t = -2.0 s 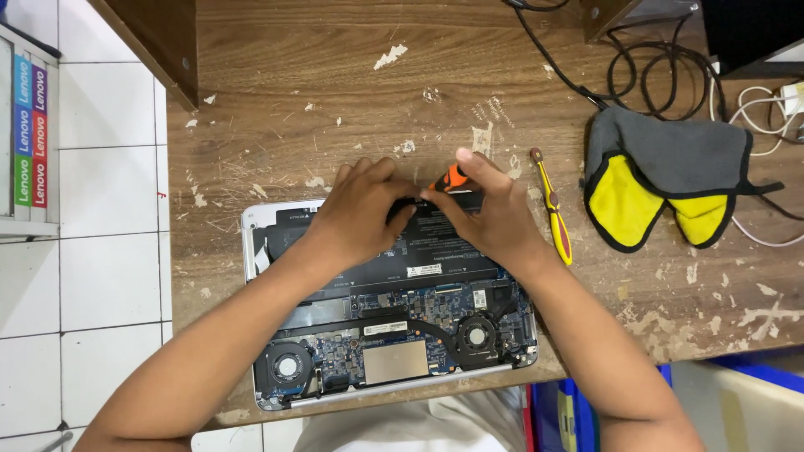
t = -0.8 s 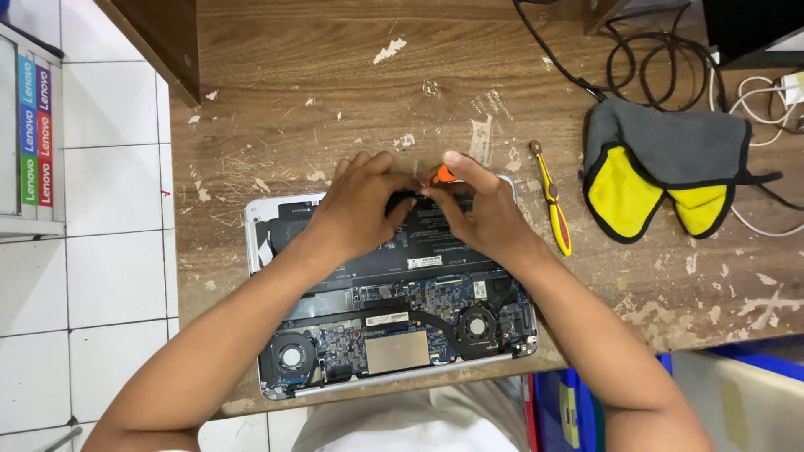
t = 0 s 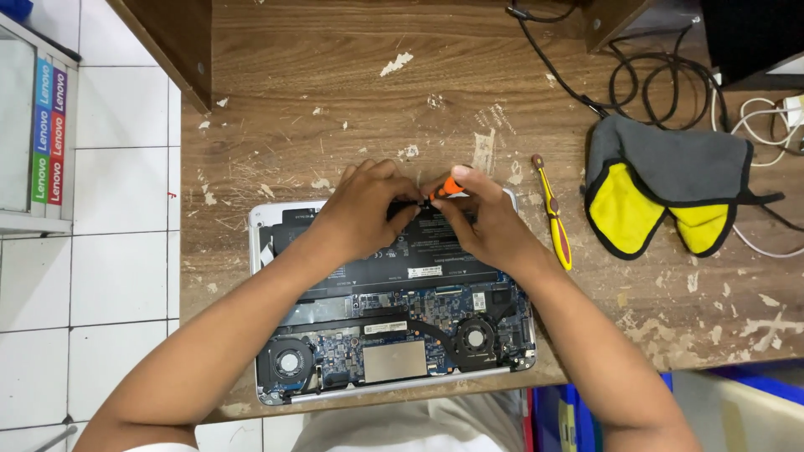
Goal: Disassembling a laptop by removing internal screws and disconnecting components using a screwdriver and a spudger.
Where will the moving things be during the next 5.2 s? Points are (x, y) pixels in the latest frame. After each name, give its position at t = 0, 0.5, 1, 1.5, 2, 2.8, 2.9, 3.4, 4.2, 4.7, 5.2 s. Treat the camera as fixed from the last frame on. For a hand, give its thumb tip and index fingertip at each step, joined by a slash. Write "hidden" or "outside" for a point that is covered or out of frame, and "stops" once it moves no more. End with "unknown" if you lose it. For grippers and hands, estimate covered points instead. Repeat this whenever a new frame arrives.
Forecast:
orange and black screwdriver: (448, 186) (454, 186) (477, 181) (474, 177) (462, 177) (480, 170) (481, 171) (486, 168) (481, 166) (475, 170) (467, 174)
left hand: (411, 211)/(416, 200) (410, 214)/(415, 201) (418, 213)/(420, 205) (417, 223)/(413, 213) (398, 193)/(396, 173) (406, 187)/(414, 177) (406, 190)/(414, 176) (408, 187)/(416, 162) (415, 184)/(417, 161) (422, 190)/(426, 169) (381, 220)/(379, 175)
right hand: (441, 202)/(454, 165) (440, 201)/(460, 162) (455, 197)/(498, 160) (458, 183)/(498, 161) (454, 180)/(473, 166) (483, 171)/(511, 147) (484, 172)/(512, 147) (489, 167)/(515, 144) (481, 167)/(508, 142) (477, 170)/(501, 148) (465, 172)/(492, 147)

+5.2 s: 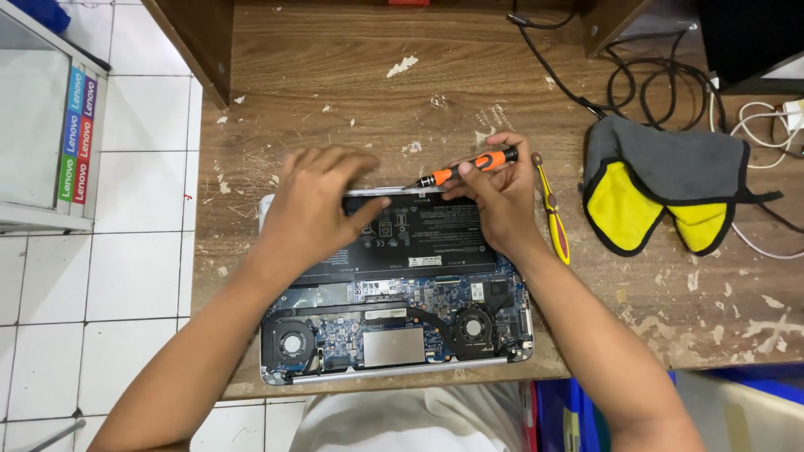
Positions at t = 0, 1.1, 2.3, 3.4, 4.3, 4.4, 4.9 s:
orange and black screwdriver: (467, 168) (389, 167) (358, 189) (347, 201) (360, 185) (356, 193) (354, 190)
left hand: (383, 207)/(382, 164) (355, 247)/(344, 214) stops
right hand: (465, 166)/(491, 143) (383, 179)/(409, 119) (361, 204)/(355, 162) (342, 210)/(332, 177) (350, 204)/(352, 152) (351, 208)/(344, 160) (341, 208)/(335, 164)

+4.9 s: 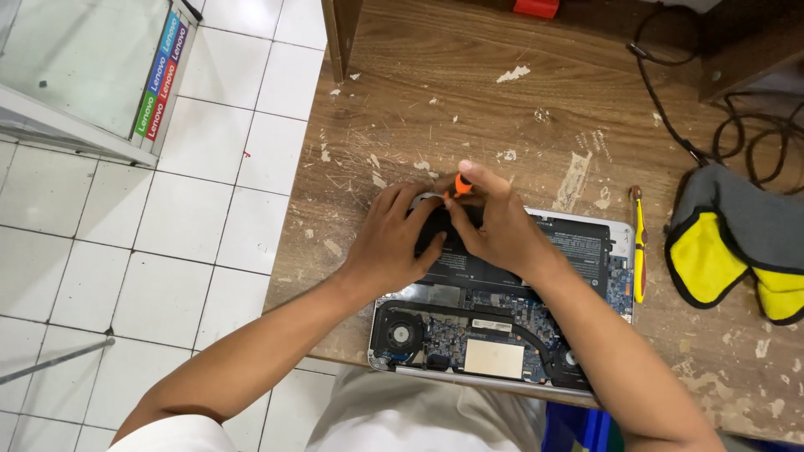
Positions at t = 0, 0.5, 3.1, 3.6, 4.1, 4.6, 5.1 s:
left hand: (441, 236)/(440, 204) (440, 236)/(439, 203) (473, 213)/(483, 201) (472, 213)/(480, 200) (473, 213)/(472, 196) (469, 206)/(466, 187) (473, 203)/(482, 184)

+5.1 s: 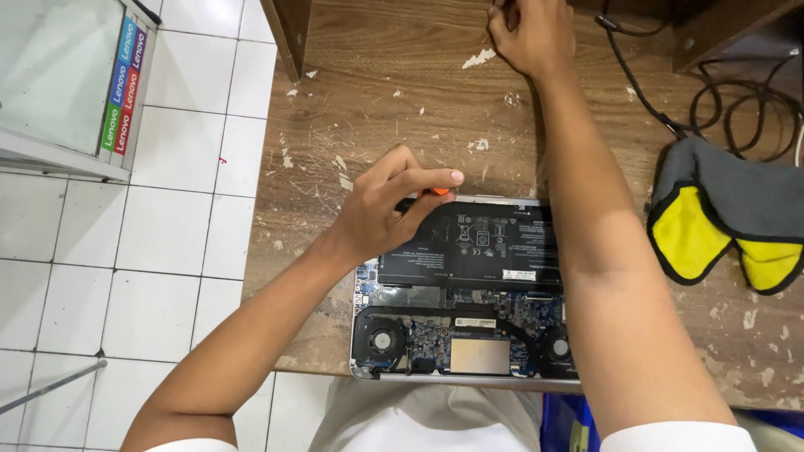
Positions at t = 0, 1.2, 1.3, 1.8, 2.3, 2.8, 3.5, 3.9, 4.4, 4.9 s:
orange and black screwdriver: (440, 191) (437, 184) (441, 183) (454, 172) (445, 171) (440, 182) (436, 191) (372, 210) (349, 218) (343, 215)
grey and yellow cloth: (727, 211) (727, 211) (727, 211) (727, 211) (727, 211) (727, 211) (727, 211) (727, 211) (748, 236) (606, 291)
left hand: (448, 199)/(454, 180) (424, 178)/(462, 168) (427, 182)/(464, 168) (434, 190)/(457, 156) (442, 197)/(454, 153) (414, 195)/(429, 141) (453, 216)/(440, 151) (399, 203)/(412, 200) (398, 252)/(358, 246) (384, 231)/(353, 231)
right hand: (498, 13)/(501, 12) (432, 196)/(415, 174) (434, 196)/(418, 173) (451, 191)/(446, 176) (445, 189)/(432, 171) (427, 197)/(428, 186) (439, 213)/(433, 195) (572, 202)/(604, 147) (766, 210)/outside (553, 233)/(566, 223)

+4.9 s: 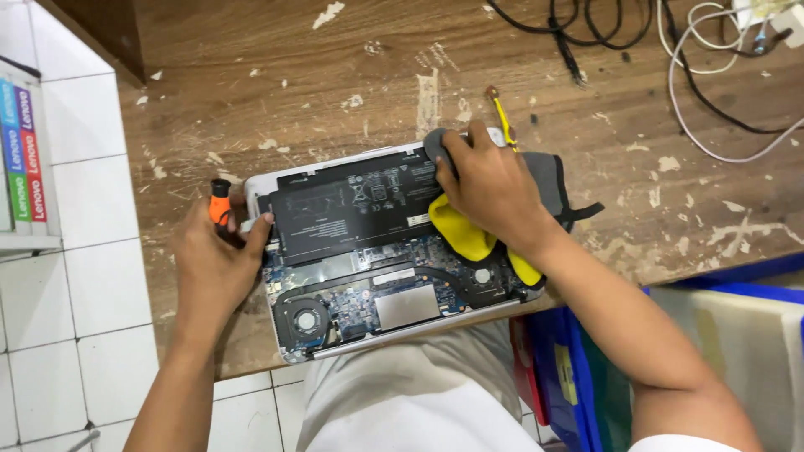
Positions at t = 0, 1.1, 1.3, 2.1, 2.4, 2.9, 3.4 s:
orange and black screwdriver: (221, 210) (206, 203) (210, 203) (212, 202) (209, 205) (210, 206) (268, 223)
grey and yellow cloth: (505, 211) (373, 206) (422, 188) (511, 170) (402, 191) (529, 154) (573, 112)
left hand: (273, 214)/(238, 223) (249, 209)/(219, 228) (251, 210)/(225, 233) (259, 206)/(235, 222) (250, 208)/(223, 232) (251, 207)/(225, 232) (297, 225)/(259, 225)
right hand: (440, 169)/(450, 155) (309, 254)/(289, 244) (352, 239)/(337, 228) (462, 162)/(454, 142) (335, 239)/(316, 236) (483, 209)/(468, 205) (451, 234)/(439, 199)

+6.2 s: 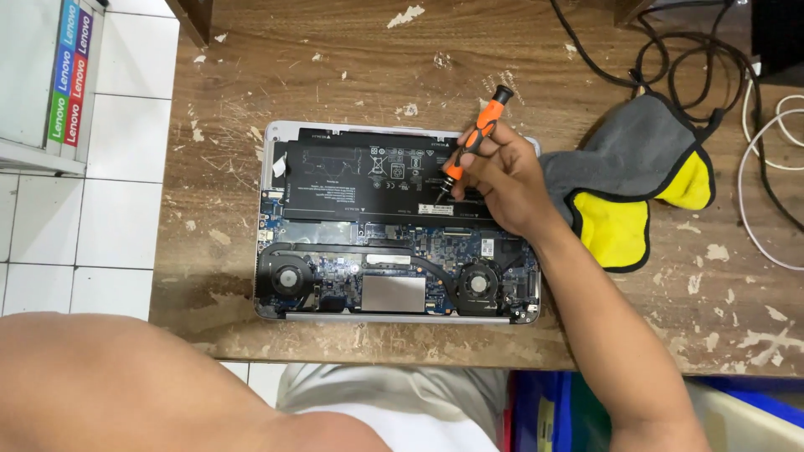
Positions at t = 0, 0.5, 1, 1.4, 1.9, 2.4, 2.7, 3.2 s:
orange and black screwdriver: (475, 139) (470, 141) (470, 149) (465, 153) (479, 157) (521, 154) (532, 150) (530, 141)
opened silver laptop: (400, 223) (400, 223) (400, 223) (400, 223) (398, 226) (406, 182) (409, 179) (407, 169)
right hand: (463, 157)/(461, 143) (461, 159)/(458, 142) (457, 167)/(463, 155) (451, 171)/(458, 158) (467, 176)/(466, 157) (499, 174)/(506, 153) (511, 163)/(545, 117) (508, 155)/(577, 90)

